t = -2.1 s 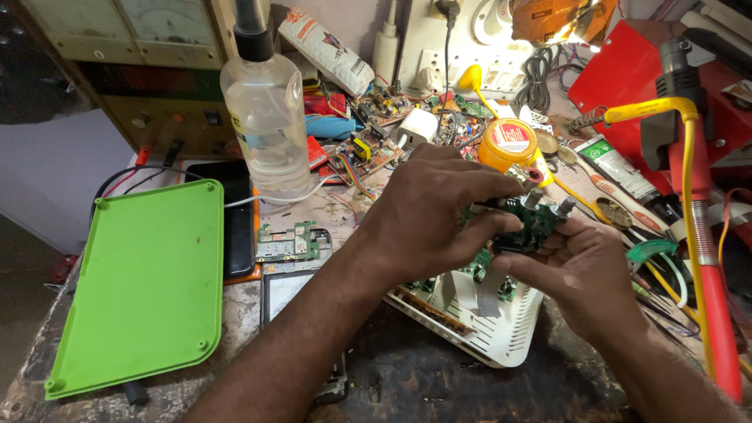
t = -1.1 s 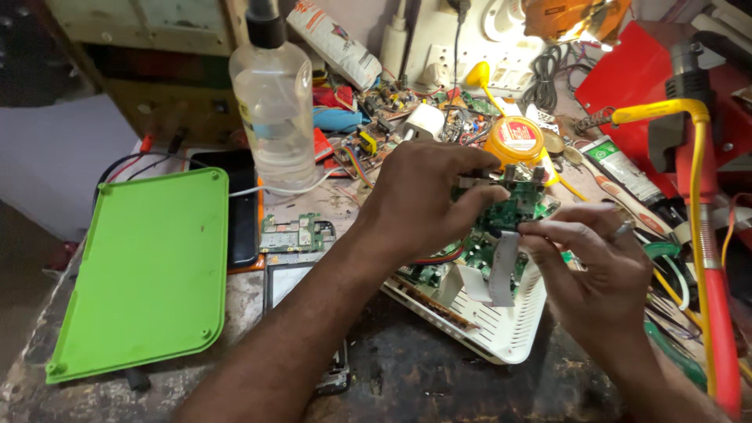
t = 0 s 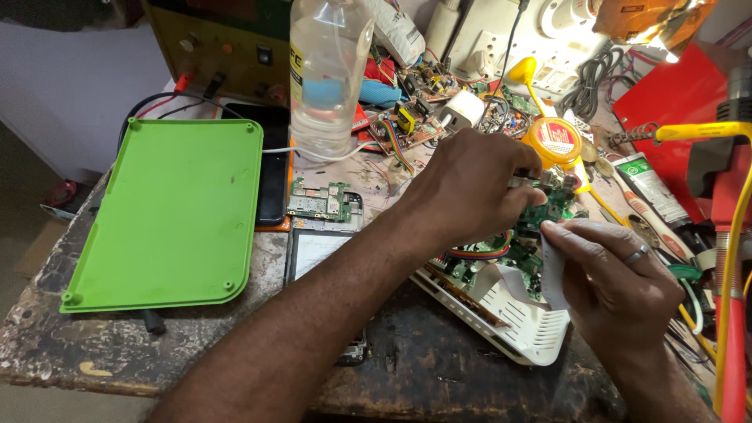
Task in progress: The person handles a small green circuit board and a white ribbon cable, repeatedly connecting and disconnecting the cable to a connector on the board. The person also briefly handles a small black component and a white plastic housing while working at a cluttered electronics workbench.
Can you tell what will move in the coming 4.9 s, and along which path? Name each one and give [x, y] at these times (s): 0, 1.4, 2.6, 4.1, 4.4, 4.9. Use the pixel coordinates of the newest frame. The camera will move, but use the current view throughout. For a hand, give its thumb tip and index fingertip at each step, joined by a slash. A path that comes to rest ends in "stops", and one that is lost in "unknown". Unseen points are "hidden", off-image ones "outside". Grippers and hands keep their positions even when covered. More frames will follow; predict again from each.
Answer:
small green circuit board: [531, 217] [521, 222] [508, 225] [508, 231] [492, 231] [493, 232]
short white ribbon cable: [552, 273] [548, 266] [540, 258] [522, 264] [506, 267] [506, 274]
left hand: [541, 199]/[535, 171] [527, 200]/[514, 182] [528, 201]/[501, 187] [514, 198]/[495, 192] [503, 202]/[491, 199] [507, 208]/[491, 203]
right hand: [557, 243]/[552, 222] [560, 248]/[542, 218] [551, 254]/[541, 215] [527, 254]/[541, 215] [516, 260]/[520, 223] [516, 262]/[519, 230]

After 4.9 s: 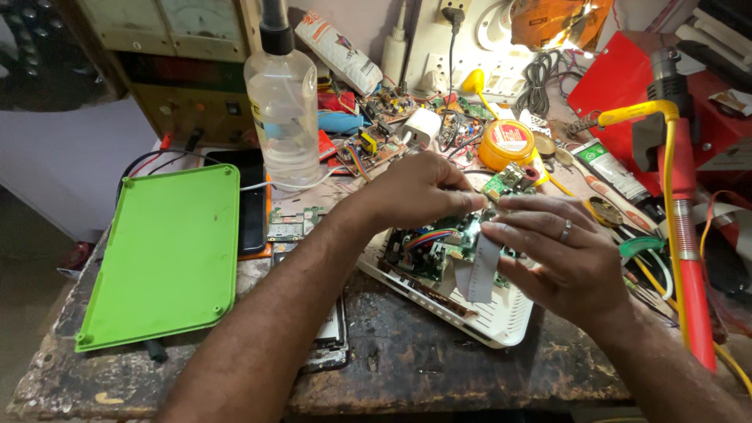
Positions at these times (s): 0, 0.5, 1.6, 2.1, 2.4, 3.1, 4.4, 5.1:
small green circuit board: [472, 233] [490, 229] [496, 227] [492, 233] [490, 227] [497, 219] stops
white plastic housing with electronics: [451, 273] [451, 273] [451, 273] [451, 273] [451, 273] [453, 258] [451, 249] [450, 249]
left hand: [479, 209]/[467, 206] [490, 209]/[476, 196] [493, 213]/[482, 195] [472, 171]/[465, 163] [404, 240]/[404, 217] [411, 234]/[417, 223] [397, 232]/[389, 214] [400, 225]/[396, 219]
right hand: [493, 258]/[487, 226] [552, 193]/[524, 194] [526, 273]/[521, 184] [523, 269]/[535, 193] [522, 271]/[537, 197] [525, 260]/[545, 191] [516, 259]/[543, 191] [512, 262]/[540, 194]

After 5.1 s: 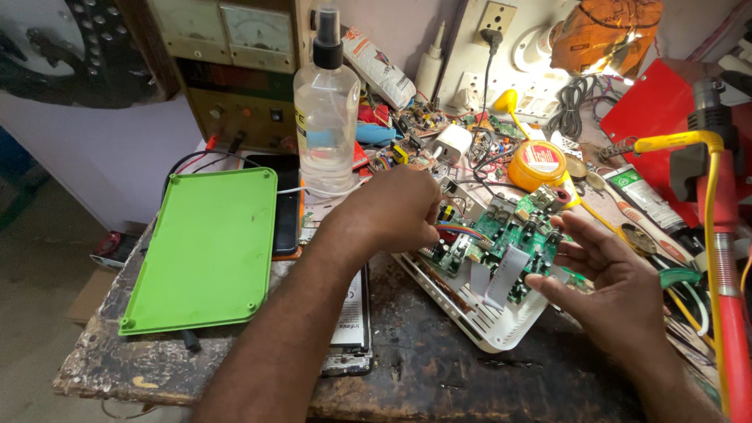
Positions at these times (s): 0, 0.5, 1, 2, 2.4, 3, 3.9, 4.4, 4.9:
small green circuit board: [517, 236] [518, 233] [523, 232] [513, 237] [513, 237] [506, 237] [523, 245] stops
white plastic housing with electronics: [476, 264] [480, 262] [481, 265] [479, 263] [476, 263] [476, 262] [494, 282] [496, 292] [496, 292]
left hand: [423, 237]/[420, 231] [424, 220]/[433, 209] [445, 214]/[448, 206] [412, 236]/[419, 237] [410, 233]/[416, 230] [402, 219]/[411, 220] [427, 263]/[430, 201] [421, 260]/[434, 200] [507, 204]/[512, 162]
right hand: [535, 282]/[568, 216] [539, 279]/[572, 214] [538, 280]/[574, 213] [531, 284]/[565, 217] [530, 283]/[563, 216] [520, 279]/[555, 214] [546, 280]/[574, 216] [537, 290]/[570, 225] [530, 293]/[578, 225]

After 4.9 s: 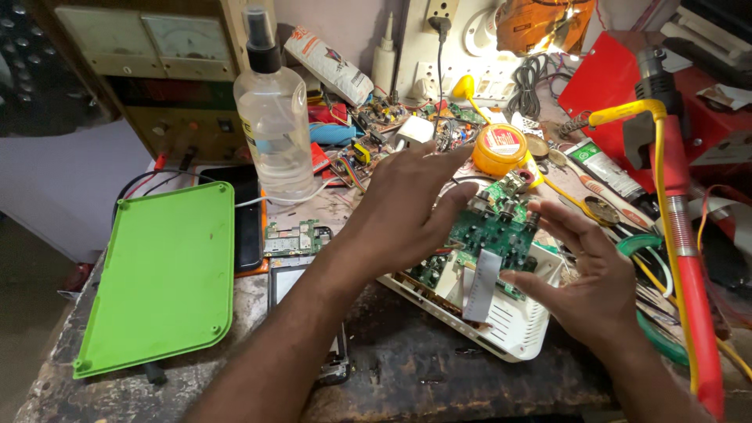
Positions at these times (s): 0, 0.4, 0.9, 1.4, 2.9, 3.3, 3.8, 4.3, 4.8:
small green circuit board: [493, 233] [493, 233] [499, 227] [498, 230] [483, 238] [482, 240] stops
left hand: [472, 192]/[473, 149] [484, 210]/[474, 198] [483, 219]/[475, 192] [484, 221]/[472, 194] [463, 210]/[465, 195] [463, 210]/[466, 191] [470, 217]/[468, 186] [453, 206]/[463, 192] [467, 213]/[468, 178]
right hand: [508, 277]/[546, 204] [505, 274]/[542, 202] [506, 267]/[528, 194] [495, 262]/[521, 194] [505, 283]/[554, 192] [503, 286]/[548, 198] stops

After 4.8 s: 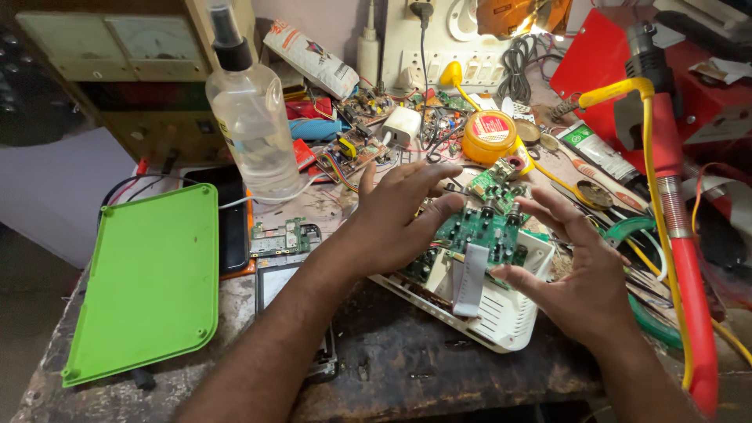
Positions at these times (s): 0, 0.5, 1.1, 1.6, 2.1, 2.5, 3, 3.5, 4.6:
small green circuit board: [477, 235] [473, 235] [474, 229] [473, 233] [472, 230] [473, 229] [479, 219] [479, 218] [484, 214]
short white ribbon cable: [471, 280] [471, 280] [471, 280] [471, 280] [471, 280] [471, 280] [482, 274] [487, 268] [504, 267]
left hand: [457, 204]/[459, 168] [477, 273]/[458, 174] [446, 294]/[455, 173] [455, 267]/[458, 174] [458, 264]/[456, 174] [456, 260]/[461, 175] [460, 258]/[462, 173] [460, 253]/[464, 176] [448, 244]/[460, 176]
right hand: [497, 274]/[538, 188] [498, 276]/[523, 211] [499, 274]/[522, 212] [496, 280]/[519, 213] [498, 276]/[520, 209] [496, 272]/[518, 208] [494, 257]/[487, 233] [494, 246]/[484, 229] [524, 247]/[507, 225]

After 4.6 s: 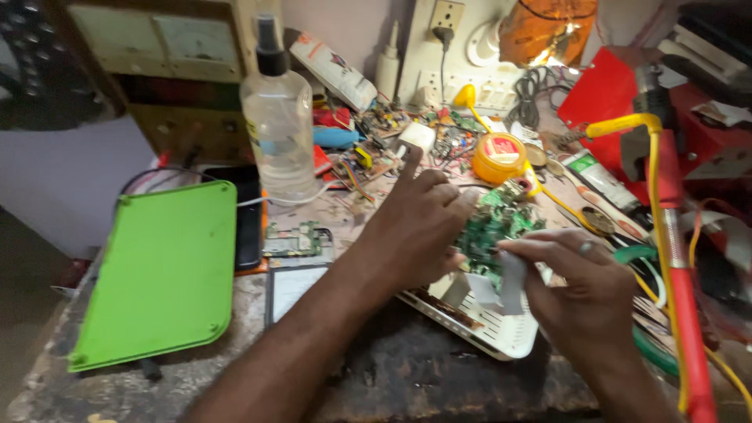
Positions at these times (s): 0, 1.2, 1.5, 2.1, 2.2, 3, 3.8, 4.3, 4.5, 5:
small green circuit board: [489, 231] [447, 219] [446, 218] [445, 218] [445, 217] [455, 220] [462, 210] stops
short white ribbon cable: [512, 282] [507, 298] stops
long white ribbon cable with black connector and strip board: [728, 226] [728, 226] outside outside outside outside [580, 317] [580, 314] [586, 317] [581, 321]
left hand: [452, 258]/[468, 192] [435, 248]/[436, 169] [432, 245]/[434, 168] [430, 246]/[432, 166] [429, 246]/[431, 166] [443, 248]/[439, 177] [454, 245]/[441, 177] [455, 244]/[443, 170] [456, 245]/[442, 171] [461, 242]/[443, 172]
right hand: [528, 266]/[512, 243] outside outside outside outside [718, 172]/[669, 203] [553, 242]/[548, 229] [543, 240]/[538, 198] [548, 236]/[548, 211] [548, 247]/[550, 197]

